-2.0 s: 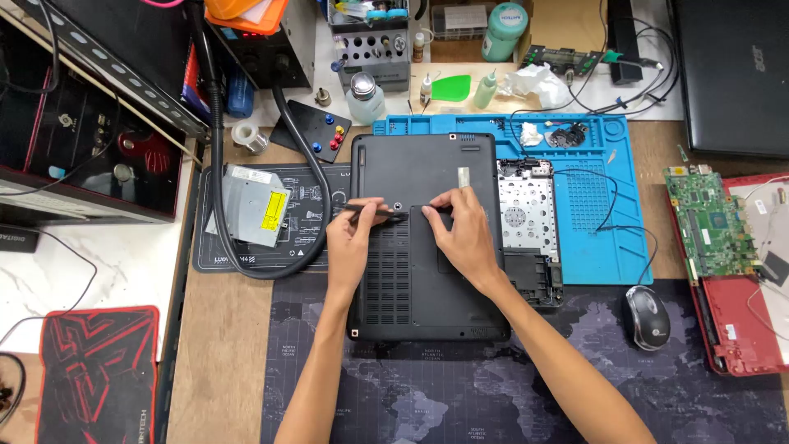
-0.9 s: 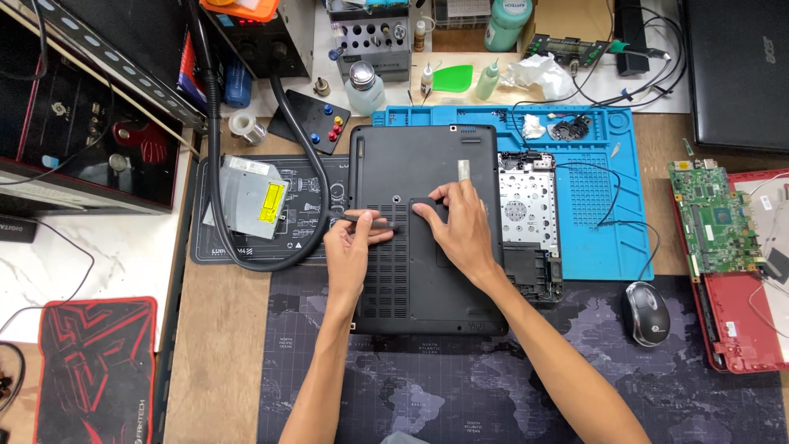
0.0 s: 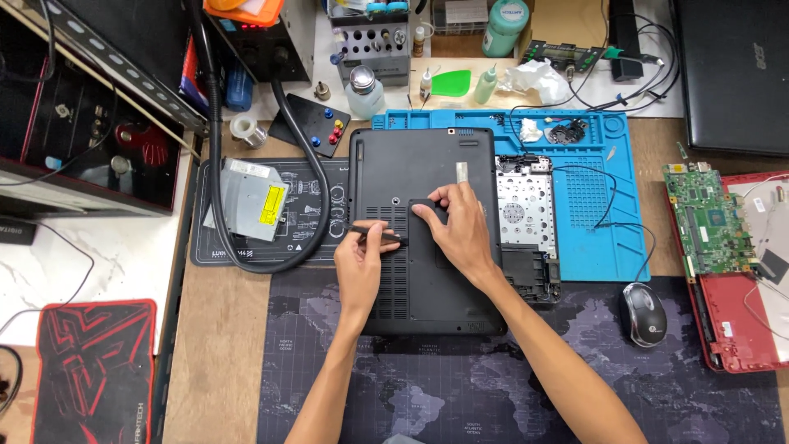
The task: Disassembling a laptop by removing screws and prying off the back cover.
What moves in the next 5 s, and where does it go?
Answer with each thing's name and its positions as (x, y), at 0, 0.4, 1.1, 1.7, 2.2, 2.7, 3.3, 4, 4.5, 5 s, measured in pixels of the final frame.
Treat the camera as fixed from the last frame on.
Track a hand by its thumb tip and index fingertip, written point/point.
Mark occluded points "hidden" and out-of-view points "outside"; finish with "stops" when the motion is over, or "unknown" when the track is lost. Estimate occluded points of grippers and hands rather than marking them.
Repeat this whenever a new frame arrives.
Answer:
black tweezers: (378, 234) (377, 241) (367, 251) (387, 257) (392, 257) (387, 253) (381, 249) (345, 201) hidden hidden
left hand: (376, 225)/(389, 225) (371, 229)/(382, 227) (374, 248)/(367, 242) (376, 260)/(385, 257) (386, 256)/(390, 258) (397, 273)/(406, 278) (373, 258)/(374, 256) (350, 215)/(344, 208) (359, 237)/(345, 219) (353, 222)/(346, 194)
right hand: (414, 208)/(434, 202) (414, 208)/(434, 203) (414, 208)/(435, 204) (413, 207)/(434, 204) (417, 204)/(433, 203) (421, 202)/(432, 202) (421, 203)/(430, 201) (424, 203)/(428, 198) (481, 231)/(496, 205) (491, 259)/(501, 229)

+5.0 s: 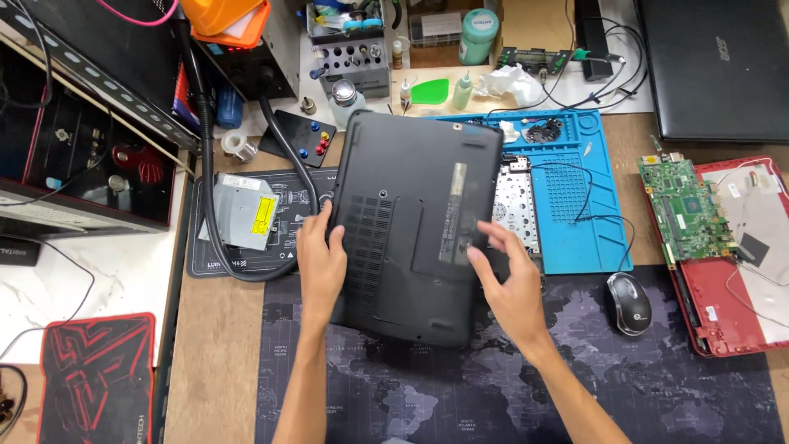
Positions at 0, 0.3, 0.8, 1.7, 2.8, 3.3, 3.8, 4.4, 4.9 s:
black laptop bottom cover: (417, 227) (421, 230) (448, 226) (447, 231) stops
black L-shaped access panel: (409, 277) (389, 262) (395, 235) (388, 241) (357, 222) (256, 189) (238, 202) stops
left hand: (338, 228)/(331, 202) (361, 183)/(372, 157) (409, 170)/(434, 145) (365, 238)/(363, 215) (277, 232)/(275, 218) (219, 266)/(210, 249) (217, 264)/(213, 252) (320, 241)/(312, 245) (328, 228)/(325, 223)
right hand: (469, 254)/(477, 225) (489, 301)/(488, 290) (477, 329)/(483, 328) (415, 233)/(422, 208) (403, 226)/(410, 195) (293, 195)/(294, 168) (276, 217)/(267, 185) (427, 218)/(429, 203) (499, 226)/(503, 211)

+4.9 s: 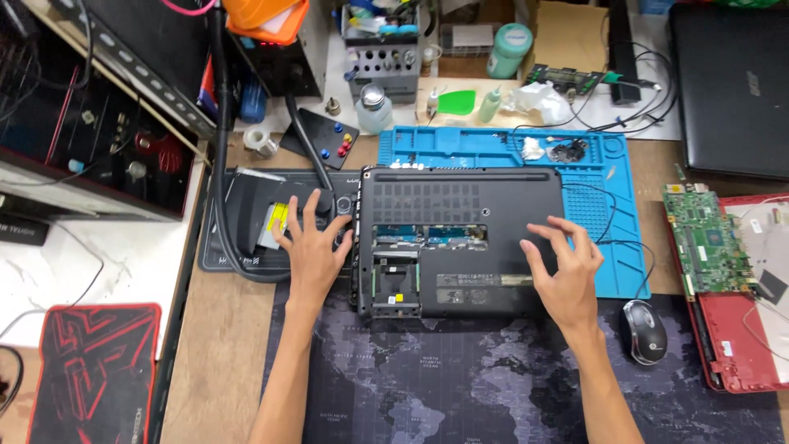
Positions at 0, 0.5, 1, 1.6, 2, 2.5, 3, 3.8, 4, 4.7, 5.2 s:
black laptop bottom cover: (464, 243) (464, 243) (463, 243) (483, 212) (472, 235) (457, 241) (462, 241) (472, 236) (467, 240) (459, 242) (458, 243)
left hand: (347, 231)/(345, 225) (341, 214)/(339, 210) (362, 252)/(361, 244) (374, 236)/(370, 209) (349, 244)/(349, 224) (349, 243)/(346, 231) (360, 247)/(353, 233) (360, 245)/(349, 230) (361, 246)/(354, 234) (349, 222)/(345, 222) (367, 226)/(354, 210)
right hand: (524, 243)/(530, 229) (538, 246)/(548, 229) (549, 248)/(568, 236) (582, 235)/(591, 227) (592, 241)/(590, 260) (560, 237)/(563, 240) (565, 234)/(567, 234) (578, 229)/(577, 226) (567, 236)/(570, 230) (557, 242)/(559, 238) (555, 243)/(558, 236)

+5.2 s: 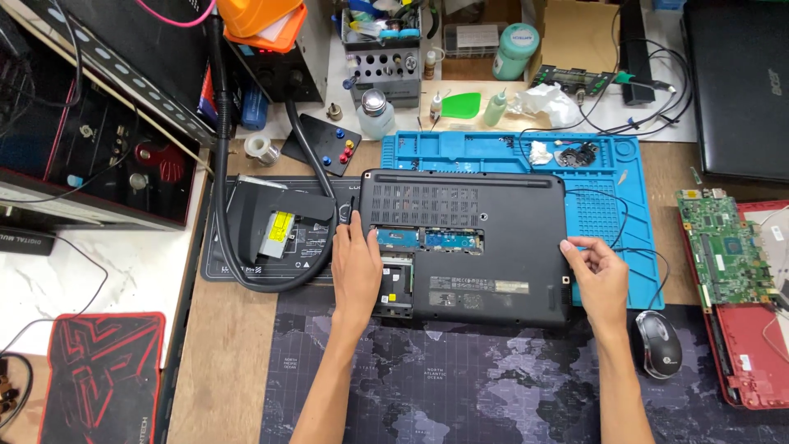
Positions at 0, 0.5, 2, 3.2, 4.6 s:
black laptop bottom cover: (464, 248) (462, 247) (505, 217) (510, 252) (516, 249)
black laptop body: (461, 247) (464, 246) (515, 206) (514, 240) (557, 234)
left hand: (370, 232)/(357, 216) (366, 222)/(356, 213) (362, 206)/(367, 186) (437, 248)/(426, 227) (438, 249)/(427, 218)
right hand: (564, 248)/(567, 241) (553, 241)/(566, 233) (610, 227)/(641, 197) (612, 251)/(636, 230) (582, 253)/(595, 233)

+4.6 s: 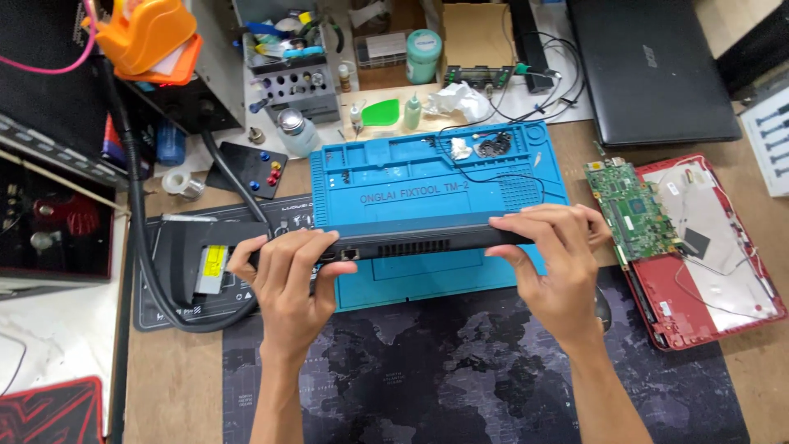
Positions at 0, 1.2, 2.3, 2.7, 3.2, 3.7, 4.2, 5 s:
black laptop bottom cover: (425, 249) (422, 227) (421, 213) (420, 213) (425, 255) (416, 261) (415, 232) (420, 211)
black laptop body: (425, 234) (422, 217) (421, 195) (419, 195) (423, 254) (415, 259) (416, 239) (420, 222)
left hand: (353, 262)/(338, 233) (304, 242)/(294, 210) (304, 234)/(296, 211) (304, 237)/(297, 211) (315, 292)/(324, 288) (310, 294)/(313, 311) (310, 303)/(289, 255) (308, 246)/(285, 226)
right hand: (486, 242)/(493, 221) (581, 217)/(563, 190) (519, 213)/(520, 191) (518, 214)/(521, 187) (526, 248)/(518, 241) (512, 253)/(505, 247) (567, 275)/(532, 227) (536, 230)/(547, 212)

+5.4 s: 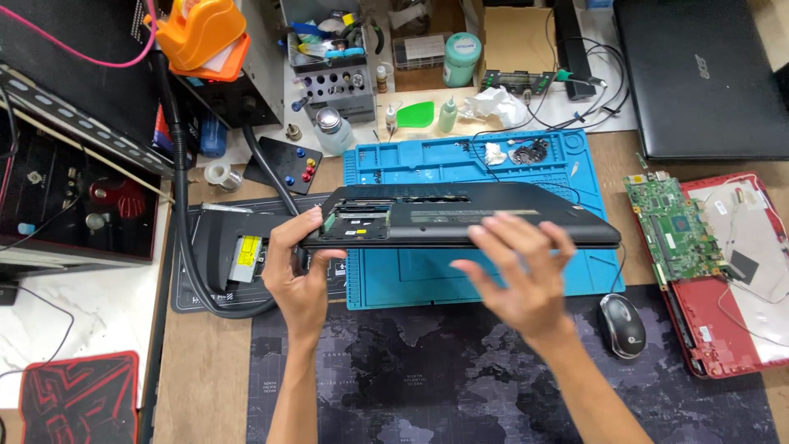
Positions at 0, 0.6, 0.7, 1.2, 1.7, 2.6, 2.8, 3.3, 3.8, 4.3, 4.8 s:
black laptop bottom cover: (454, 212) (442, 219) (442, 218) (446, 215) (443, 212) (456, 207) (454, 210) (456, 213) (451, 216) (450, 228) (453, 241)
black laptop body: (454, 223) (443, 226) (442, 225) (447, 224) (446, 223) (458, 219) (456, 222) (456, 224) (451, 226) (450, 236) (453, 246)
left hand: (345, 240)/(318, 219) (330, 245)/(325, 222) (332, 240)/(327, 221) (395, 259)/(407, 234) (463, 257)/(448, 214) (461, 237)/(446, 211) (459, 244)/(444, 217) (387, 269)/(348, 227) (342, 218)/(335, 202) (346, 243)/(331, 210) (328, 250)/(327, 224)
right hand: (459, 259)/(470, 232) (399, 253)/(399, 237) (400, 251)/(399, 235) (405, 247)/(405, 233) (568, 227)/(553, 232) (653, 202)/(580, 211) (644, 194)/(577, 209) (643, 191)/(577, 209) (639, 191)/(577, 214) (636, 208)/(576, 226) (610, 220)/(575, 222)

